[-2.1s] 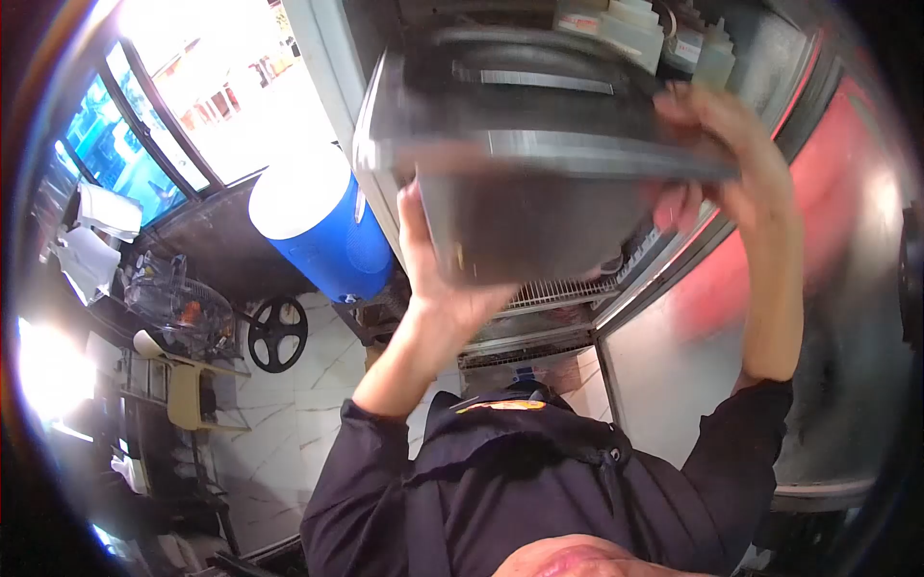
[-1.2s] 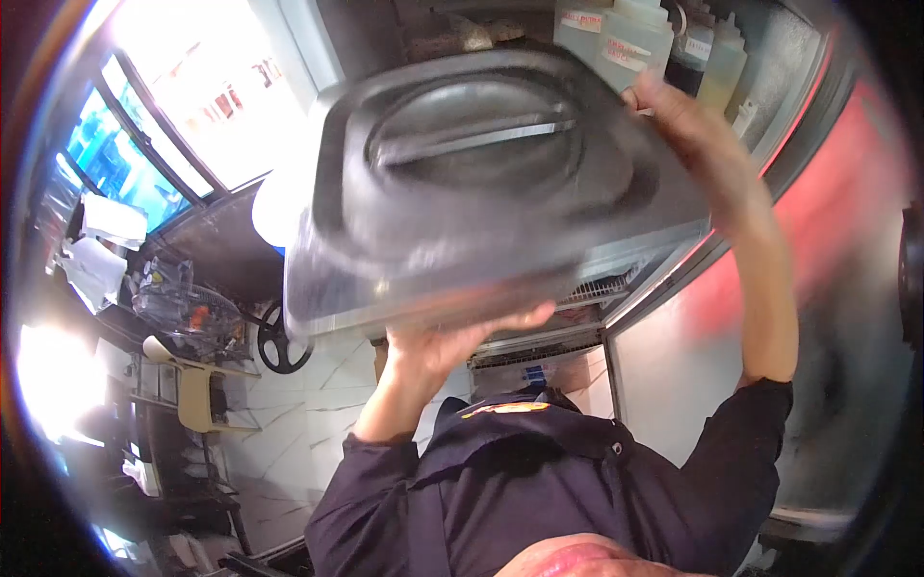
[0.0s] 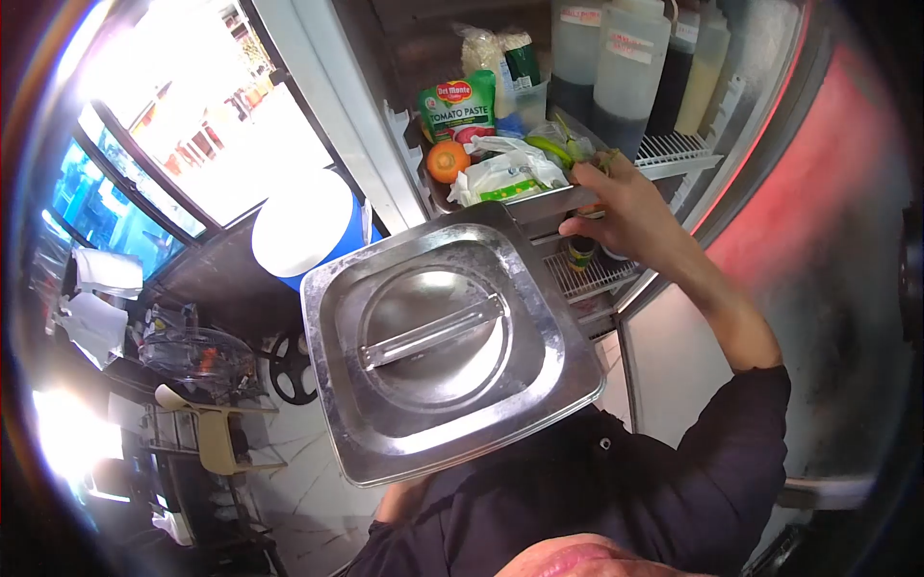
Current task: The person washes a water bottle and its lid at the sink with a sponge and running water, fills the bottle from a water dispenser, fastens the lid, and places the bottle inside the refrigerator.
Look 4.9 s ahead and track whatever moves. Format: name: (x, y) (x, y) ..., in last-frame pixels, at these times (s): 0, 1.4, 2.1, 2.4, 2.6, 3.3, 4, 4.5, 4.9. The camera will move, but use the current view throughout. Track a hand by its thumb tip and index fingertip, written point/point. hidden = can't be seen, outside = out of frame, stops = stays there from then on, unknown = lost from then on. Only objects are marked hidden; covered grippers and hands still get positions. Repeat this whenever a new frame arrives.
lidded steel food pan: (445, 343) (434, 352) (528, 252) (572, 185) (490, 135) (495, 97) (500, 120) (499, 111) (519, 113)
steel tray of vegetables and tomato paste: (498, 162) (609, 261) (736, 245) (768, 249) (728, 246) (733, 241) stops
left hand: (441, 422)/(434, 404) (405, 413)/(403, 395) (444, 298)/(517, 284) (463, 232)/(555, 193) (402, 175)/(477, 144) (435, 117)/(469, 102) (446, 133)/(480, 120) (460, 105)/(485, 99) (434, 116)/(437, 106)
right hand: (572, 214)/(577, 181) (680, 354)/(712, 347) (772, 352)/(797, 347) (795, 347)/(821, 339) (770, 349)/(796, 340) (772, 332)/(800, 324) (761, 321)/(787, 307) (764, 321)/(792, 310) (769, 323)/(794, 312)

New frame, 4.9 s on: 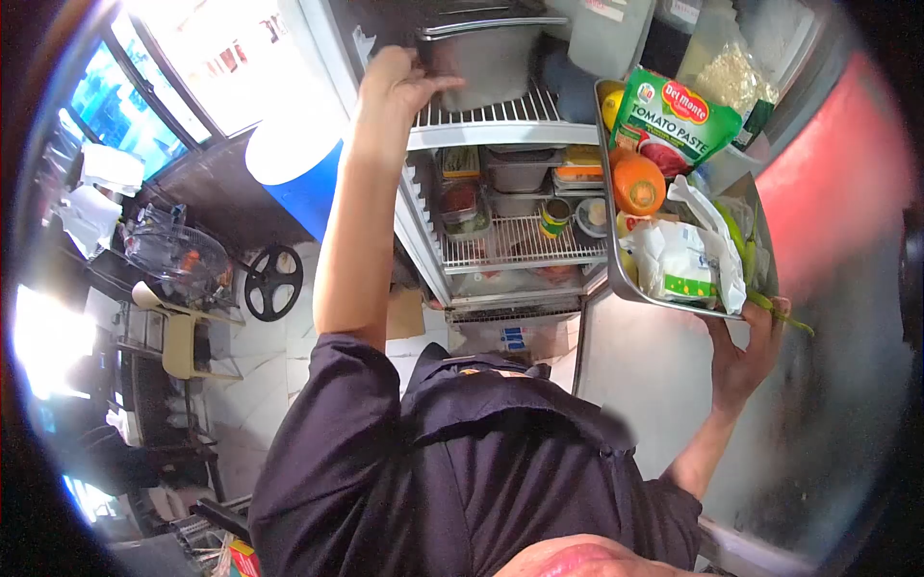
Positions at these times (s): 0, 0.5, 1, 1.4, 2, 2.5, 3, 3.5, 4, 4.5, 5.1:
lidded steel food pan: (488, 55) (477, 32) (459, 20) (464, 9) (463, 8) (463, 15) (464, 22) (464, 30) stops
steel tray of vegetables and tomato paste: (681, 205) (680, 200) (675, 200) (667, 204) (619, 193) (480, 68) outside outside outside outside outside
left hand: (407, 46)/(417, 40) (496, 33)/(507, 4) outside outside (468, 1)/outside (425, 104)/(421, 68) (446, 46)/(441, 10) (440, 13)/(432, 1) (448, 35)/(417, 25) (442, 2)/outside (442, 2)/outside
right hand: (711, 309)/(739, 302) (707, 314)/(739, 305) (707, 328)/(733, 317) (710, 326)/(735, 327) (691, 326)/(737, 313) (594, 161)/(627, 123) (511, 34)/outside (488, 11)/outside outside (479, 0)/outside (479, 4)/outside

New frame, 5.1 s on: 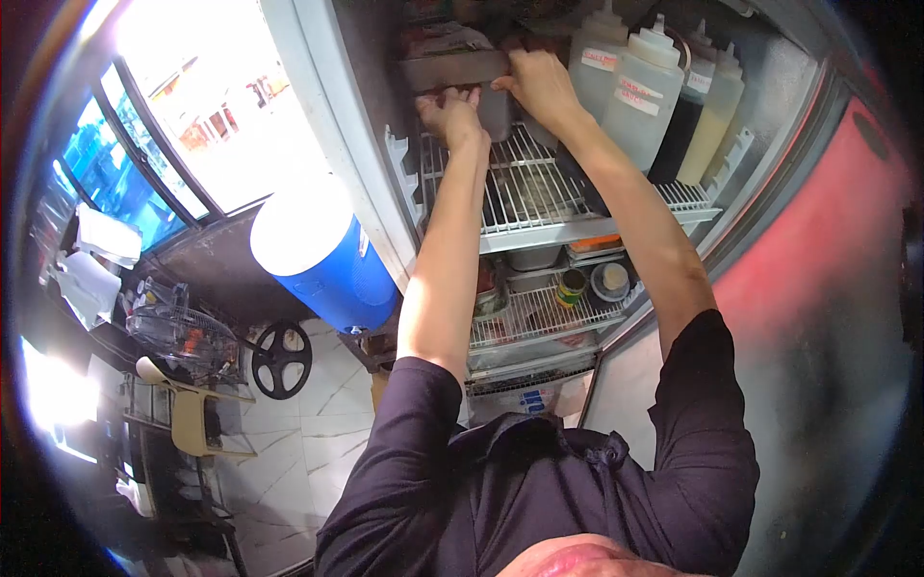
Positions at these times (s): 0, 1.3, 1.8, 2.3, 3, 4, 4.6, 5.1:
steel tray of vegetables and tomato paste: (455, 63) (470, 74) stops
clear plastic tub of pale food: hidden hidden hidden hidden outside outside (582, 423) (493, 146)
left hand: (454, 82)/(434, 79) (471, 198)/(460, 162) (438, 311)/(448, 294) (548, 387)/(557, 385) outside outside (544, 410)/(551, 407) (491, 159)/(483, 144)
right hand: (495, 85)/(511, 63) (498, 324)/(505, 316) (581, 421)/(587, 420) (491, 561)/(491, 564) outside outside outside outside

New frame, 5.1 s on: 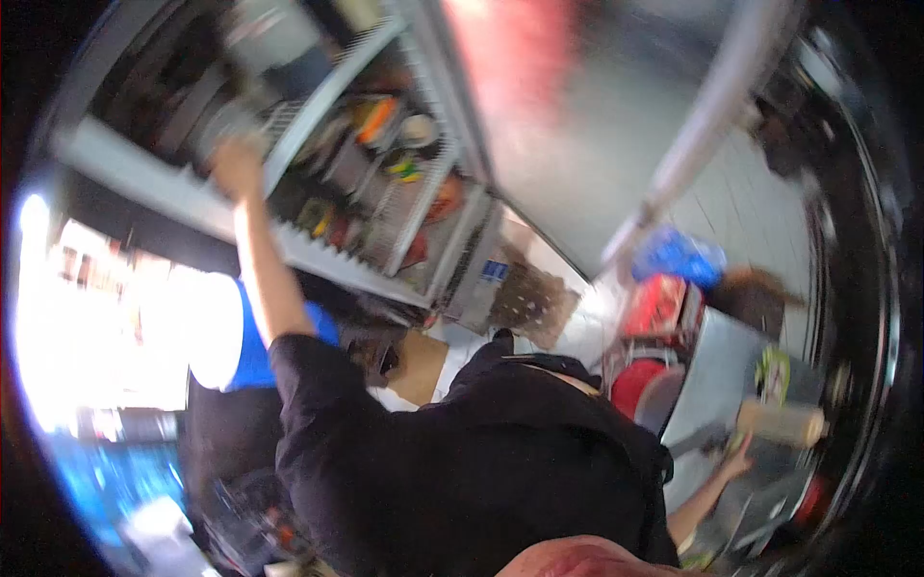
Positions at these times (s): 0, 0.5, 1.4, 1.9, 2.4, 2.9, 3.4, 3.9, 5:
glass refrigerator door: (592, 94) (592, 94) (592, 94) (592, 94) (592, 94) (592, 94) (592, 94) (477, 151) outside
clear plastic tub of pale food: (228, 133) hidden hidden hidden (218, 152) (218, 152) (218, 152) (218, 152) hidden
plastic bag of peeled garlic: hidden (678, 537) (675, 530) (704, 443) (369, 175) (271, 132) stops
small wrapped green food scrap: hidden hidden hidden hidden hidden hidden hidden (740, 437) (708, 191)
squeeze bottle with yellow-orange sauce: (780, 423) (780, 423) (780, 423) (780, 423) (780, 423) (780, 423) (781, 419) (778, 415) (669, 88)
left hand: (239, 142)/(230, 142) (373, 109)/(345, 82) (696, 424)/(711, 414) (697, 456)/(716, 436) (351, 166)/(339, 152) (252, 122)/(251, 100) (594, 356)/(609, 347) (563, 344)/(562, 322) (674, 90)/(671, 86)
right hand: (753, 436)/(753, 434) (691, 513)/(689, 521) (686, 540)/(685, 540) (724, 463)/(730, 452) (763, 413)/(782, 439) (766, 402)/(781, 427) (762, 406)/(773, 412) (753, 409)/(772, 401) (723, 179)/(707, 179)

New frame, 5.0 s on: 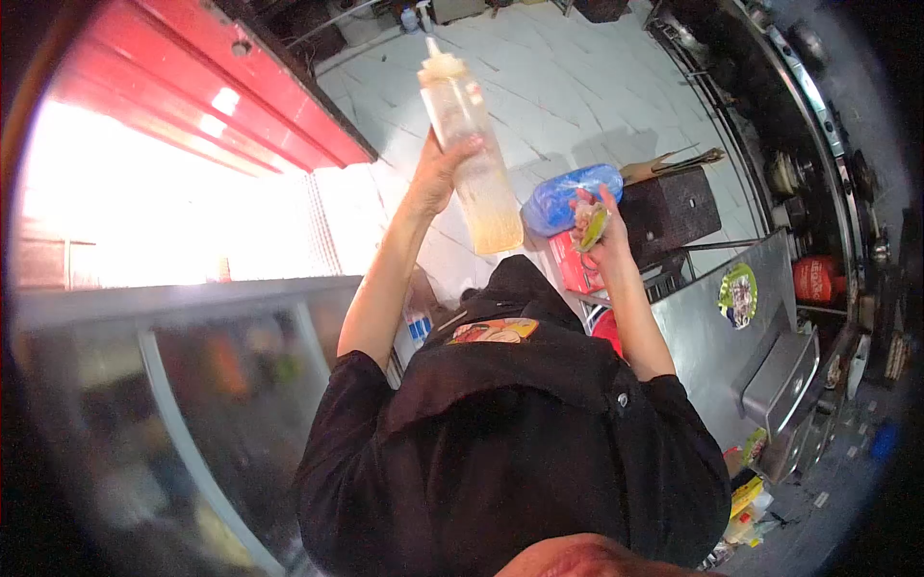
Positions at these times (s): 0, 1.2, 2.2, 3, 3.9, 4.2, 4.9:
small wrapped green food scrap: (592, 226) outside outside hidden hidden hidden hidden
squeeze bottle with yellow-orange sauce: (472, 156) outside outside outside outside stops
left hand: (479, 144)/(467, 118) outside outside outside outside outside outside
right hand: (601, 187)/(578, 193) outside outside outside outside outside outside

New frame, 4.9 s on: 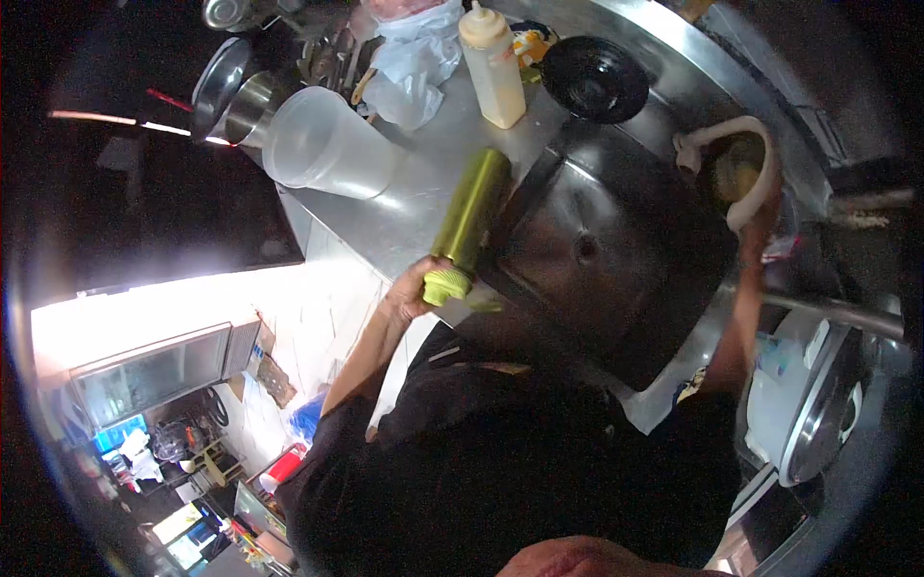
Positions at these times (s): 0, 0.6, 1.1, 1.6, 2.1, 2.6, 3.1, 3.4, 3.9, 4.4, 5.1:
green water bottle with lid: (468, 224) (584, 264) (578, 277) (585, 263) (587, 253) (600, 286) (591, 259) (577, 249) (578, 267) (581, 268) (579, 245)
yellow sponge: (738, 173) (624, 229) (619, 239) (629, 225) (589, 238) (599, 251) (609, 266) (574, 277) (594, 264) (616, 251) (594, 267)
left hand: (437, 259)/(450, 259) (572, 304)/(567, 263) (575, 302)/(573, 265) (577, 295)/(567, 258) (580, 292)/(574, 234) (631, 245)/(633, 180) (587, 271)/(598, 271) (567, 246)/(586, 267) (568, 298)/(576, 242) (578, 270)/(588, 265) (582, 253)/(601, 261)
right hand: (756, 181)/(770, 173) (630, 235)/(628, 227) (630, 236)/(625, 232) (619, 244)/(617, 241) (600, 245)/(616, 227) (627, 280)/(613, 271) (609, 277)/(612, 256) (587, 273)/(597, 254) (622, 241)/(613, 225) (611, 265)/(603, 250) (598, 274)/(604, 247)

